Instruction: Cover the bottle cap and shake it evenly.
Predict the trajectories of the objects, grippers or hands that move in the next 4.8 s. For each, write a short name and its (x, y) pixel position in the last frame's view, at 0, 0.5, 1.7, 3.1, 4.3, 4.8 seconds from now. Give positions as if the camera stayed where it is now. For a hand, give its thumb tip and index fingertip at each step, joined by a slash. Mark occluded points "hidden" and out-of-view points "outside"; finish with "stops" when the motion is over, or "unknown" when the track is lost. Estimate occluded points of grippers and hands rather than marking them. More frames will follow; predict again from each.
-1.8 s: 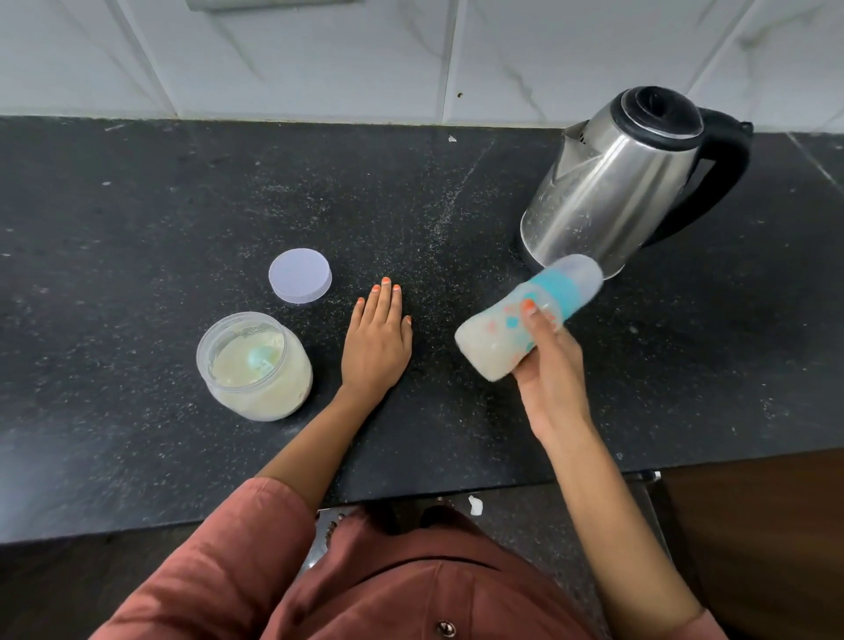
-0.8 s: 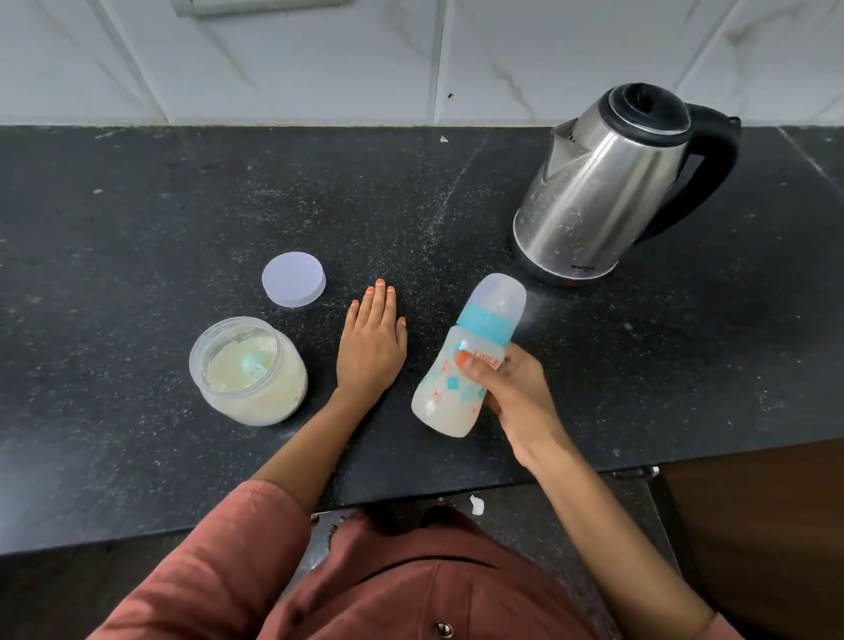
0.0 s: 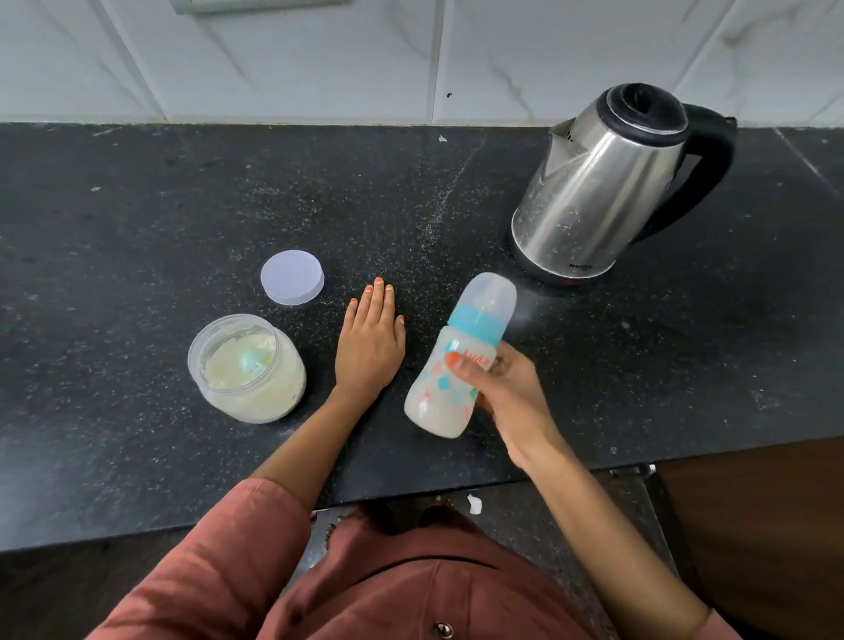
baby bottle with blue collar and clear cap: (462, 355) (474, 348) (469, 352) (546, 306) (507, 322) (543, 306)
right hand: (446, 358)/(451, 337) (467, 345)/(464, 330) (465, 348)/(459, 334) (538, 290)/(539, 279) (494, 317)/(500, 299) (533, 291)/(534, 278)

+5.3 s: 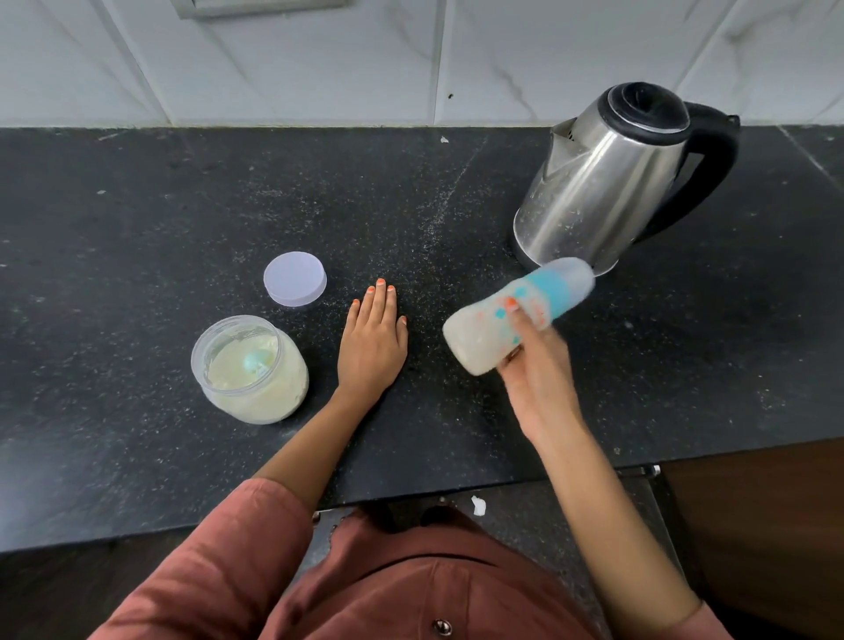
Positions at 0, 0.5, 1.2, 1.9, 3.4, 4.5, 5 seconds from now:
baby bottle with blue collar and clear cap: (518, 315) (478, 340) (532, 312) (490, 336) (461, 351) (532, 308) (511, 314)
right hand: (505, 304)/(510, 289) (475, 337)/(470, 321) (521, 300)/(523, 287) (483, 331)/(478, 315) (453, 354)/(450, 334) (524, 294)/(521, 281) (503, 303)/(503, 289)

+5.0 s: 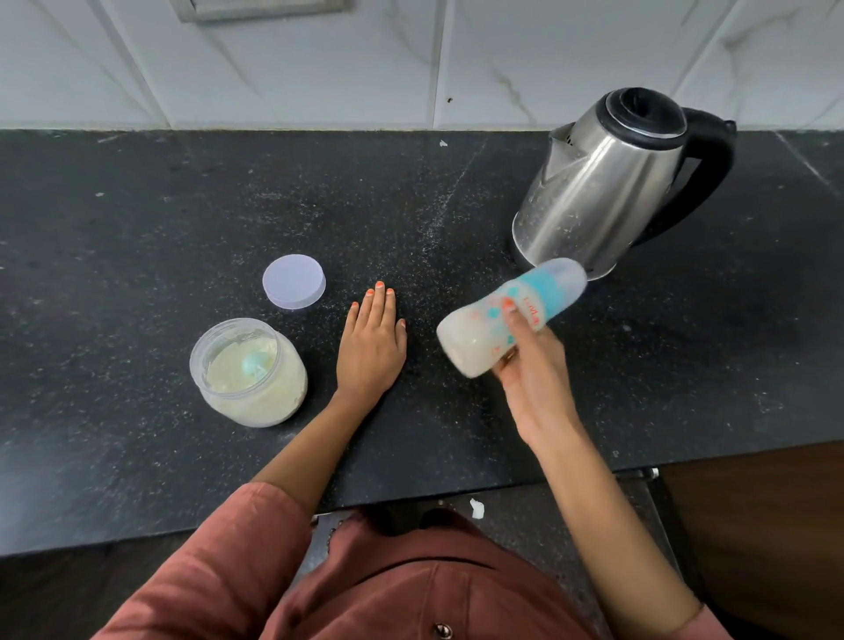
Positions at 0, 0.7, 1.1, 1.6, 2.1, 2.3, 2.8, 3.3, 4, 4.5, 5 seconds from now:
baby bottle with blue collar and clear cap: (510, 317) (502, 320) (506, 319) (517, 312) (484, 335) (495, 329) (516, 318) (518, 321) (519, 318) (531, 318) (489, 335)
right hand: (502, 306)/(502, 292) (497, 308)/(495, 295) (494, 310)/(497, 297) (500, 304)/(506, 292) (470, 329)/(471, 315) (480, 326)/(485, 309) (504, 306)/(506, 296) (504, 312)/(506, 299) (511, 305)/(512, 296) (521, 305)/(522, 293) (477, 331)/(478, 314)

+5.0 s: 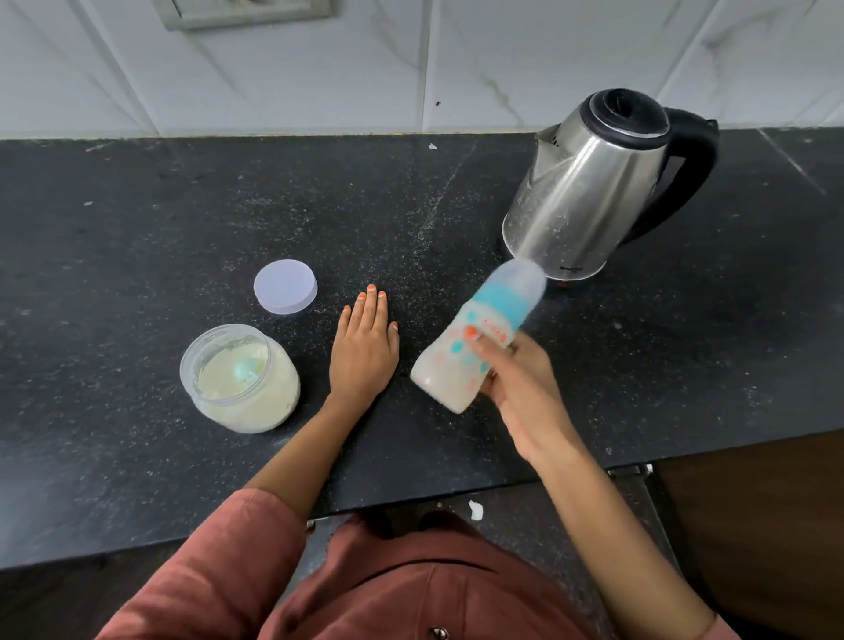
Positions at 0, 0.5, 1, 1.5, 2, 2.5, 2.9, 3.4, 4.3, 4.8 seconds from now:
baby bottle with blue collar and clear cap: (479, 335) (470, 347) (488, 330) (522, 303) (510, 317) (455, 360) (476, 334) (478, 344) (490, 325) (511, 308)
right hand: (467, 332)/(468, 315) (454, 351)/(462, 329) (481, 330)/(479, 311) (509, 295)/(516, 281) (493, 312)/(501, 294) (437, 369)/(442, 342) (461, 332)/(465, 313) (466, 348)/(470, 328) (480, 321)/(483, 304) (503, 297)/(501, 286)

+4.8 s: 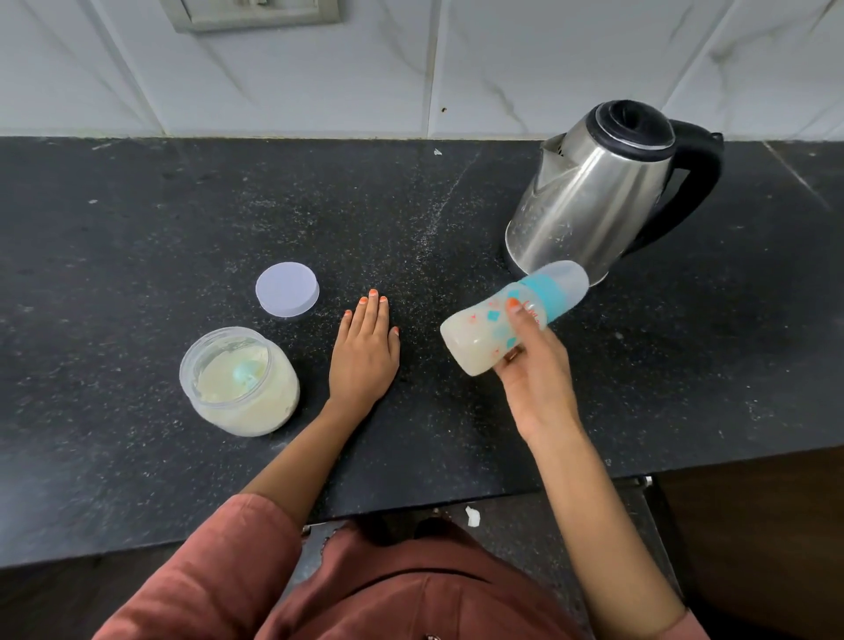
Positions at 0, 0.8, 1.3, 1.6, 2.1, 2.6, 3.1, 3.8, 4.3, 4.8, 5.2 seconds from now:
baby bottle with blue collar and clear cap: (513, 317) (495, 343) (513, 321) (544, 304) (476, 337) (506, 324) (503, 319) (517, 312) (465, 351) (483, 336) (486, 328)
right hand: (506, 306)/(504, 294) (510, 311)/(487, 315) (473, 340)/(506, 297) (523, 299)/(530, 278) (455, 354)/(464, 316) (485, 330)/(493, 300) (483, 318)/(495, 297) (502, 305)/(507, 289) (448, 364)/(458, 333) (459, 345)/(476, 316) (474, 331)/(479, 306)

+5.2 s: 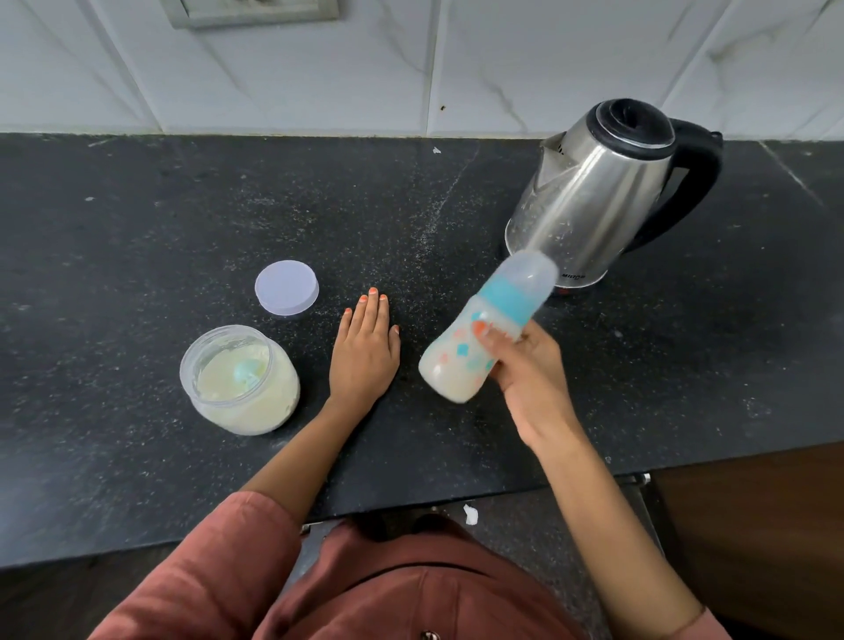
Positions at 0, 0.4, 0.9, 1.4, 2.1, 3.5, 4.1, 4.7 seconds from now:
baby bottle with blue collar and clear cap: (488, 326) (493, 326) (515, 305) (474, 332) (516, 302) (462, 354) (524, 304) (461, 352)
right hand: (476, 329)/(480, 304) (482, 320)/(487, 302) (498, 299)/(503, 283) (468, 329)/(465, 308) (500, 296)/(505, 282) (440, 365)/(450, 331) (517, 295)/(515, 278) (438, 366)/(450, 331)

